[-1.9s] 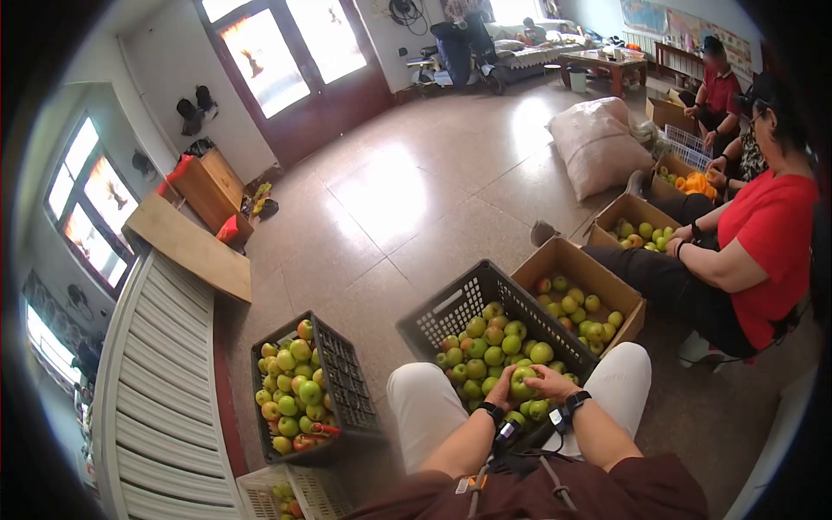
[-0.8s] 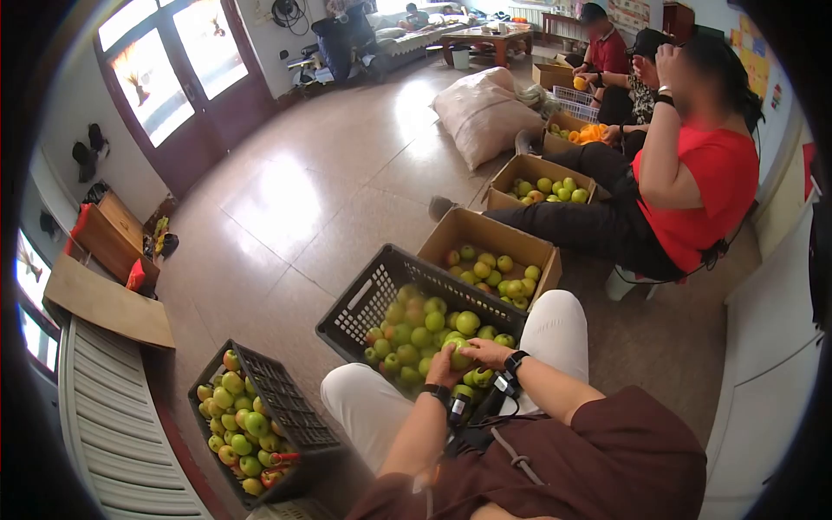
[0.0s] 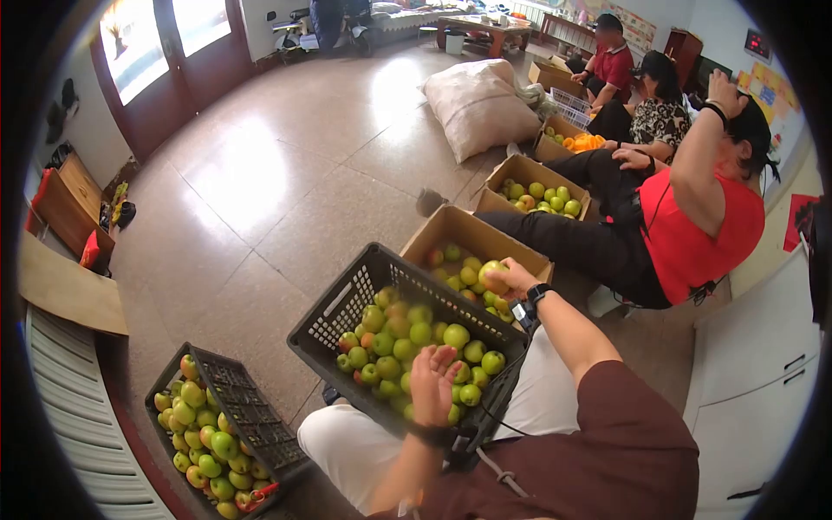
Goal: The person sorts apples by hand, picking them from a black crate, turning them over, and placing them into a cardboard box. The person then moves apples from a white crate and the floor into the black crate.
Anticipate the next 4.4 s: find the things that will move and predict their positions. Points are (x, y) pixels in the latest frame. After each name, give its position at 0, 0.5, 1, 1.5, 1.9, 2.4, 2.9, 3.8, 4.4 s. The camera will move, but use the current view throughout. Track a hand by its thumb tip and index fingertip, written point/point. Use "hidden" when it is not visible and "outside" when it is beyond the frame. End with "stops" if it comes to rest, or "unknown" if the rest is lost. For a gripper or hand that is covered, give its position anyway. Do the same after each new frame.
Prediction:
large green apple: (456, 337) (456, 337) (456, 337) (456, 337) (452, 335) (452, 340) (442, 354) (435, 362) (447, 356)
left hand: (425, 351)/(435, 348) (428, 340)/(441, 339) (435, 343)/(445, 343) (419, 355)/(432, 354) (401, 362)/(414, 359) (395, 364)/(409, 360) (400, 366)/(408, 363) (418, 368)/(416, 356) (423, 364)/(423, 356)
right hand: (488, 275)/(494, 269) (494, 320)/(490, 310) (463, 286)/(459, 285) (458, 346)/(463, 327) (454, 344)/(457, 321) (443, 340)/(456, 321) (434, 359)/(444, 343) (431, 375)/(438, 341) (444, 370)/(452, 342)

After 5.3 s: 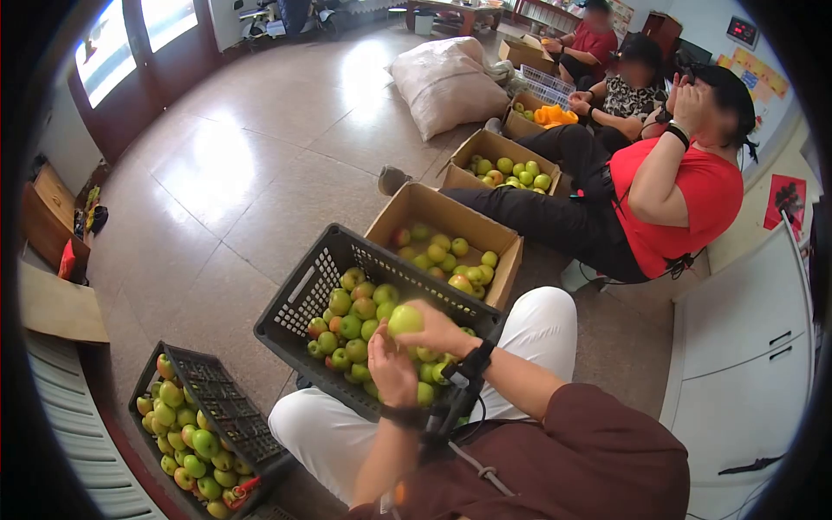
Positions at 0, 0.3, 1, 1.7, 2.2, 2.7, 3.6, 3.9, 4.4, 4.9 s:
large green apple: (406, 322) (439, 255) (427, 269) stops
green apple: hidden hidden hidden hidden hidden (437, 330) (440, 253) (463, 263) (447, 266) (447, 266)
left hand: (375, 337)/(380, 326) (376, 334)/(385, 326) (371, 332)/(379, 326) (342, 345)/(346, 343) (335, 348)/(350, 351) (350, 345)/(354, 341) (367, 336)/(380, 328) (369, 333)/(382, 326) (369, 333)/(378, 327) (365, 341)/(369, 337)
right hand: (401, 337)/(404, 308) (429, 258)/(439, 247) (455, 264)/(455, 258) (433, 317)/(434, 312) (453, 341)/(458, 330) (430, 344)/(438, 339) (430, 248)/(434, 254) (452, 265)/(456, 255) (441, 243)/(440, 240) (414, 336)/(413, 326)

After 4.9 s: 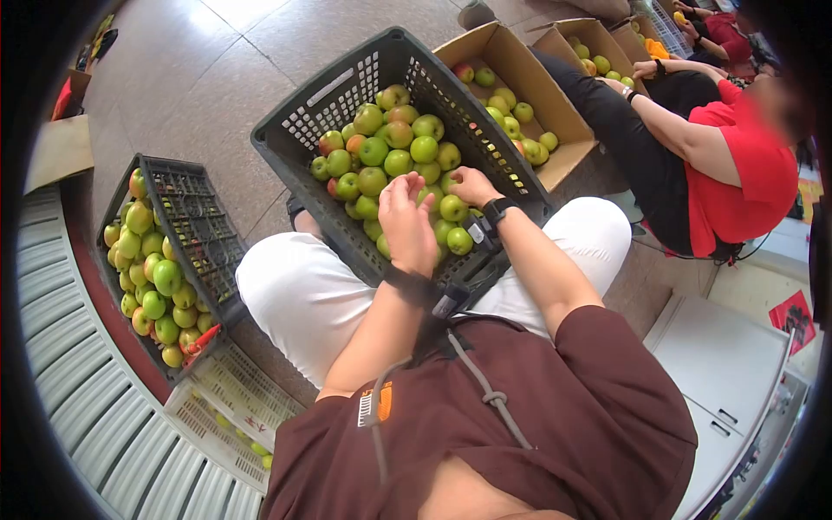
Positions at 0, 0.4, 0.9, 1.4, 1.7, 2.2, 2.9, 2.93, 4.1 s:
yellow-green apple: hidden (445, 209) (430, 206) (463, 160) (543, 124) (535, 169) (540, 171) (540, 171) hidden
green apple: hidden hidden hidden hidden hidden hidden (457, 243) (454, 241) (488, 142)
left hand: (400, 180)/(407, 175) (397, 188)/(399, 189) (405, 184)/(415, 184) (427, 177)/(444, 174) (426, 177)/(440, 180) (426, 176)/(437, 180) (403, 189)/(411, 198) (403, 189)/(410, 199) (419, 176)/(440, 177)
right hand: (448, 188)/(450, 176) (449, 210)/(445, 197) (451, 180)/(449, 190) (471, 170)/(463, 147) (539, 126)/(541, 117) (542, 170)/(532, 150) (458, 245)/(454, 228) (458, 248)/(454, 232) (487, 137)/(483, 137)

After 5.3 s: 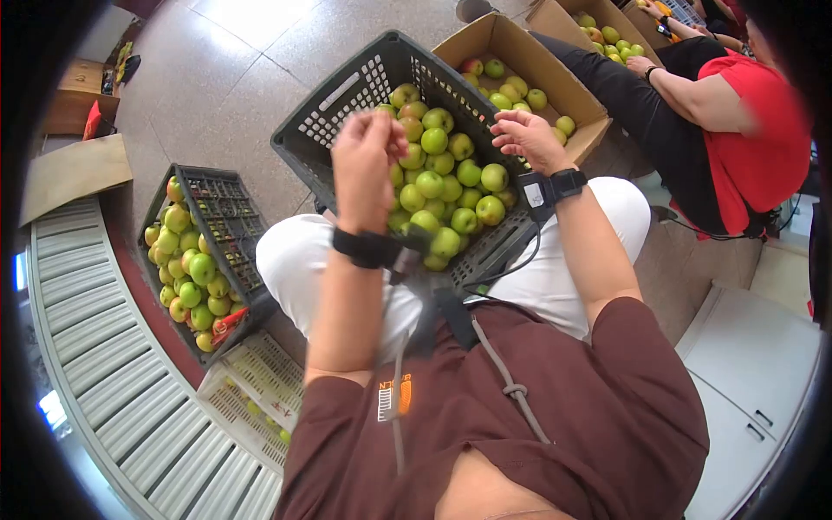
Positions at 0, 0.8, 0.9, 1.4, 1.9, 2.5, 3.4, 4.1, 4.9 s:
bright green apple: hidden (422, 182) (422, 178) (418, 117) (516, 75) (527, 112) (518, 112) stops
green apple: hidden hidden hidden hidden hidden hidden (431, 186) (406, 206) (412, 119)
left hand: (388, 115)/(392, 118) (343, 100)/(322, 104) (344, 100)/(324, 104) (413, 145)/(397, 111) (407, 98)/(394, 92) (414, 95)/(399, 87) (383, 119)/(365, 112) (360, 126)/(345, 117) (399, 134)/(383, 116)
right hand: (502, 121)/(498, 117) (420, 196)/(426, 168) (417, 187)/(424, 167) (441, 92)/(405, 114) (519, 76)/(517, 71) (533, 122)/(532, 101) (432, 159)/(432, 156) (402, 206)/(402, 200) (422, 97)/(382, 127)

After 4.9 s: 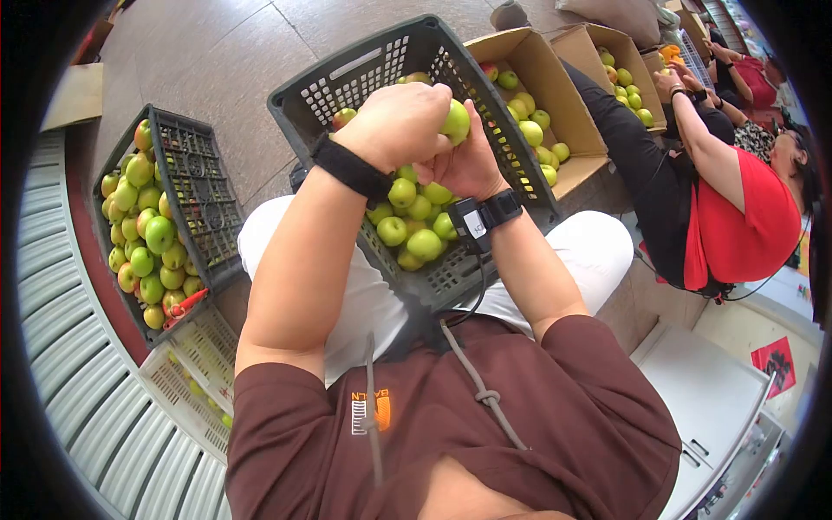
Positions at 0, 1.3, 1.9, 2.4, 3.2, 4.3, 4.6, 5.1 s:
green apple: (451, 121) (542, 162) hidden hidden hidden hidden hidden hidden
green apple: hidden hidden (463, 150) (436, 139) (453, 105) hidden hidden hidden
left hand: (443, 137)/(430, 111) (446, 102)/(439, 87) (425, 124)/(413, 108) (411, 119)/(396, 103) (449, 132)/(434, 93) (429, 71)/(416, 70) (427, 79)/(414, 78) (391, 106)/(379, 102)
right hand: (472, 102)/(424, 123) (559, 129)/(558, 127) (463, 149)/(465, 139) (437, 152)/(443, 123) (476, 86)/(431, 102) (517, 119)/(515, 116) (507, 88)/(503, 85) (421, 155)/(418, 138)

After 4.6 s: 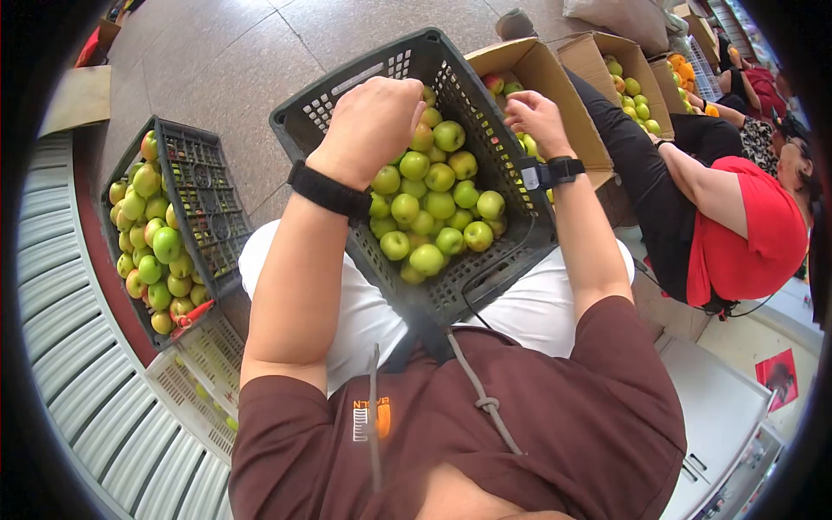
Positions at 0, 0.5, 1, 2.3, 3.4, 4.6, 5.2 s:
yellow-green apple: hidden hidden (413, 169) (566, 159) (563, 174) hidden hidden
left hand: (421, 105)/(408, 103) (387, 131)/(375, 127) (377, 133)/(363, 127) (462, 128)/(465, 109) (451, 128)/(451, 106) (399, 103)/(385, 90) (465, 128)/(466, 92)
right hand: (508, 105)/(505, 102) (423, 172)/(420, 154) (409, 185)/(412, 154) (560, 158)/(564, 154) (563, 171)/(559, 158) (410, 143)/(416, 127) (528, 85)/(495, 89)

